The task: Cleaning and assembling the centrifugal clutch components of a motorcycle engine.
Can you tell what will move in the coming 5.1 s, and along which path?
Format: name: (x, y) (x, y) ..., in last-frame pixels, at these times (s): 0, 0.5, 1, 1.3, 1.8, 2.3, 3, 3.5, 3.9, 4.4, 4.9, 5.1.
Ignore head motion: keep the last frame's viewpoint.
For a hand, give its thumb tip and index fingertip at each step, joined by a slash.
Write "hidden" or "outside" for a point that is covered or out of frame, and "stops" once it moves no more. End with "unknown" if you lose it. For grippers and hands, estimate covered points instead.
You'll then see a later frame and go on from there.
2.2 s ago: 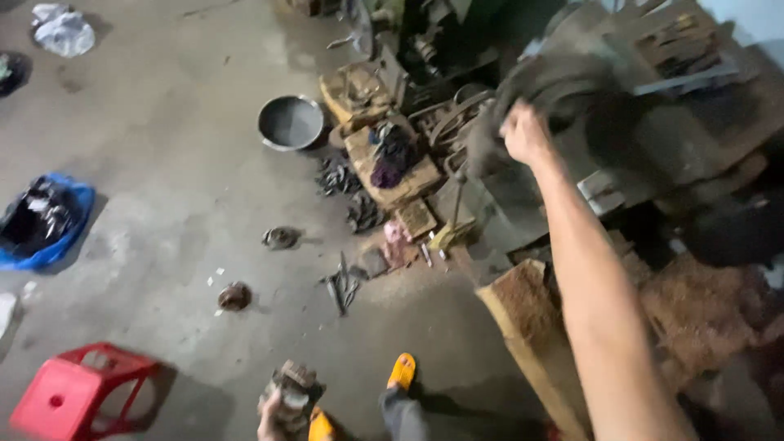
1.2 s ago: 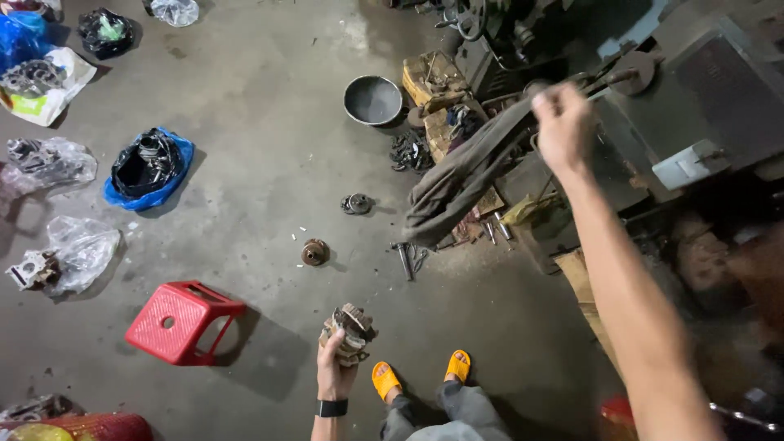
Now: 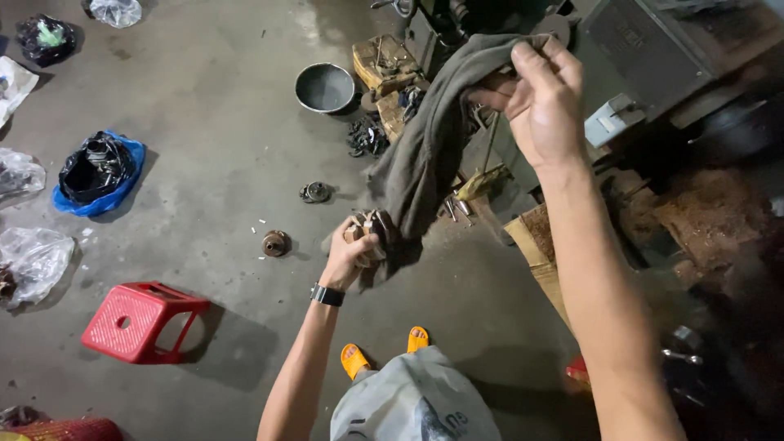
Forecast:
dark grey cloth rag: (423, 159) (432, 236) (374, 220) (393, 218) (412, 215) (379, 196) (352, 241) (341, 256) (326, 255) (316, 255) (315, 261) (323, 266)
bunch of curved clutch shoes: (368, 235) (387, 206) (316, 215) (291, 251) (296, 265) (324, 290) (289, 242) (282, 265) stops
left hand: (374, 239)/(371, 220) (378, 197)/(392, 185) (304, 203)/(313, 191) (265, 242)/(273, 226) (282, 241)/(291, 234) (316, 264)/(318, 264) (294, 250)/(286, 239) (333, 244)/(328, 236) (307, 235)/(309, 235) (279, 242)/(283, 243) (261, 258)/(266, 263) (262, 247)/(266, 252)
right hand: (521, 53)/(510, 53) (475, 215)/(497, 185) (402, 199)/(402, 200) (417, 210)/(426, 210) (430, 204)/(443, 219) (404, 201)/(405, 203) (366, 227)/(364, 226) (342, 231)/(337, 229) (347, 224)/(347, 221) (351, 247)/(344, 244) (350, 253)/(348, 250) (349, 252)/(347, 250)

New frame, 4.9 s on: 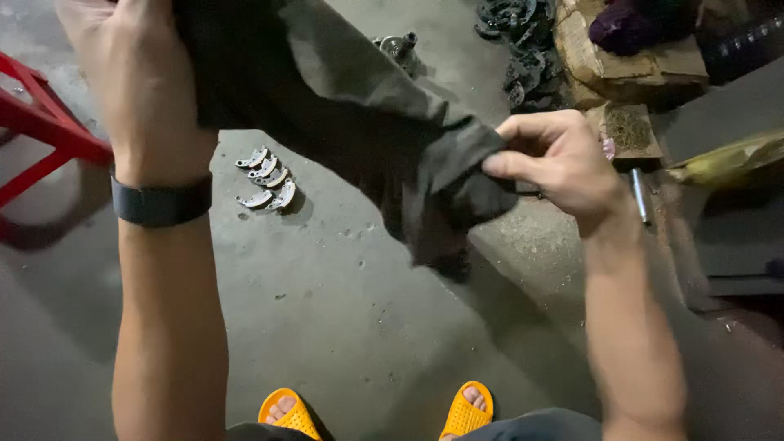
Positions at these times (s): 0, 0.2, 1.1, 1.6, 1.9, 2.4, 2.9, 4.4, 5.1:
dark grey cloth rag: (374, 129) (381, 172) (394, 227) (392, 218) (389, 229) (383, 253) (419, 268) (447, 214) (400, 199)
left hand: outside/(182, 19) outside/(217, 29) (378, 254)/(380, 244) (290, 197)/(291, 199) (284, 189)/(285, 196) (327, 307)/(321, 303) (304, 257)/(300, 253) (329, 200)/(335, 200) (348, 174)/(340, 126)
right hand: (489, 166)/(484, 156) (484, 162)/(478, 156) (435, 283)/(436, 278) (534, 251)/(534, 249) (533, 254)/(531, 251) (448, 271)/(451, 267) (555, 234)/(549, 229) (586, 211)/(595, 183) (527, 207)/(517, 199)

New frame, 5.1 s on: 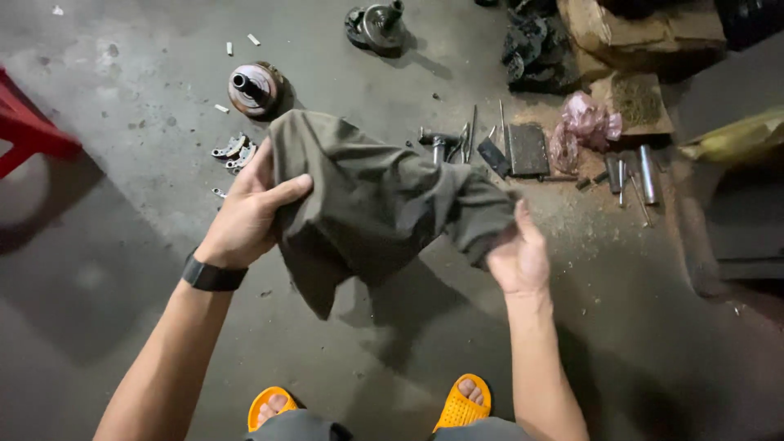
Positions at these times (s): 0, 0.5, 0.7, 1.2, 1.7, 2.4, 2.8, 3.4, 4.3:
dark grey cloth rag: (374, 202) (351, 209) (338, 235) (305, 240) (378, 209) (351, 183) (374, 228) (433, 151) (353, 161)
left hand: (309, 180)/(300, 121) (332, 225)/(327, 158) (333, 255)/(336, 188) (286, 270)/(276, 193) (246, 180)/(241, 128) (256, 142)/(260, 100) (375, 219)/(379, 154) (277, 143)/(280, 135) (313, 128)/(327, 112)
right hand: (517, 204)/(507, 194) (430, 212)/(430, 207) (376, 222)/(375, 222) (370, 240)/(364, 236) (527, 172)/(528, 153) (534, 155)/(542, 149) (397, 193)/(383, 154) (632, 81)/(634, 61) (440, 165)/(490, 88)

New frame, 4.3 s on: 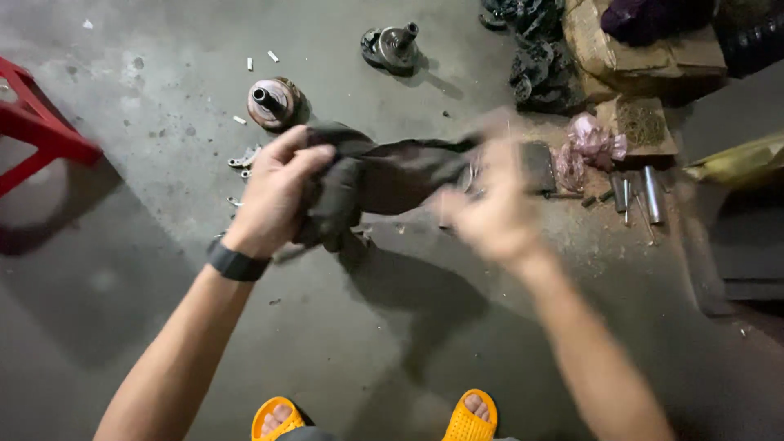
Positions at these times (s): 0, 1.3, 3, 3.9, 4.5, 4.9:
dark grey cloth rag: (361, 181) (398, 213) (369, 314) (374, 370) (386, 337) (386, 337)
rusty brown clutch bell with shaft: (273, 103) (273, 103) (273, 103) (273, 103) (273, 103) (248, 92)
left hand: (325, 149)/(339, 135) (153, 183)/(158, 184) (246, 352)/(244, 340) (302, 371)/(297, 349) (271, 199)/(264, 179) (269, 139)/(262, 113)
right hand: (443, 187)/(492, 117) (638, 165)/(628, 160) (432, 248)/(436, 233) (385, 294)/(375, 275) (407, 153)/(409, 148) (365, 115)/(369, 109)

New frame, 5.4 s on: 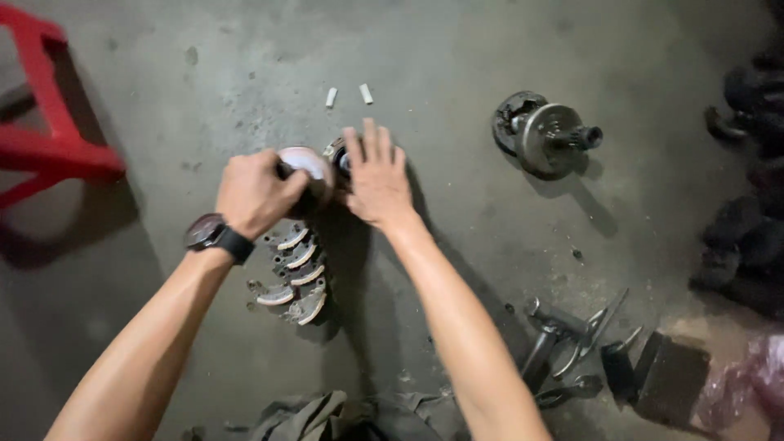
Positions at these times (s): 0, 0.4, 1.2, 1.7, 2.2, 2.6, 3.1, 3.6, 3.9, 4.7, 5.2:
rusty brown clutch bell with shaft: (304, 180) (325, 175) (367, 203) stops
round clutch drive plate with hub: (347, 165) (377, 266) (427, 325) (427, 325) (417, 333) (413, 318) (417, 328) (416, 330) (417, 330) (428, 321) (418, 321)
flat black prying tool: (619, 371) (619, 371) (619, 371) (636, 371) (546, 391) (483, 358) (439, 331) (432, 321) (432, 317) (441, 302) hidden
left hand: (302, 174)/(277, 174) (325, 173)/(300, 165) (403, 368)/(402, 334) (395, 375)/(396, 341) (398, 357)/(400, 297) (411, 350)/(410, 288) (420, 355)/(400, 299) (420, 359)/(403, 302) (421, 357)/(402, 302) (423, 299)/(422, 294) (407, 305)/(414, 289)
right hand: (348, 197)/(352, 129) (357, 302)/(366, 238) (605, 377)/(609, 378) (580, 337)/(598, 338) (549, 397)/(561, 378) (476, 383)/(480, 352) (443, 349)/(443, 327) (435, 338)/(430, 319) (436, 334)/(432, 314) (438, 315)/(437, 306) (446, 296)/(443, 293)

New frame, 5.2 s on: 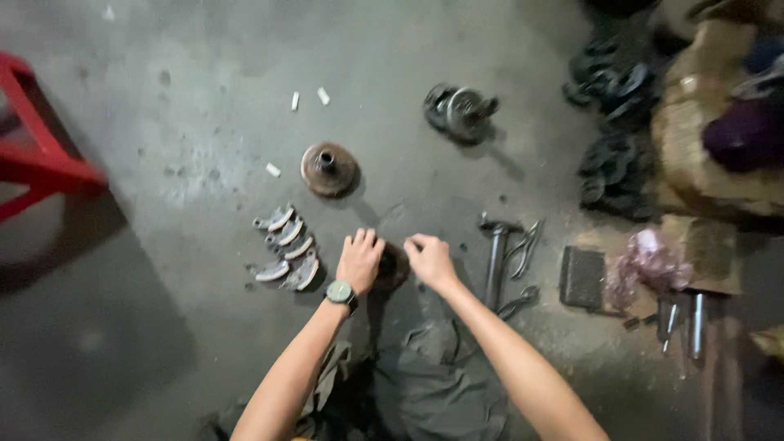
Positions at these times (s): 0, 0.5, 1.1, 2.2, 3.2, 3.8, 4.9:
round clutch drive plate with hub: (386, 266) (382, 260) (384, 255) (386, 245) (398, 254) (392, 252) (390, 256)
left hand: (374, 257)/(379, 243) (376, 253)/(378, 239) (380, 246)/(382, 211) (391, 274)/(370, 225) (393, 237)/(397, 230) (383, 244)/(387, 233) (366, 209)/(364, 206)
right hand: (407, 241)/(404, 242) (412, 252)/(413, 251) (415, 251)/(414, 248) (402, 243)/(399, 229) (407, 237)/(406, 236) (420, 240)/(423, 236) (426, 243)/(422, 238)

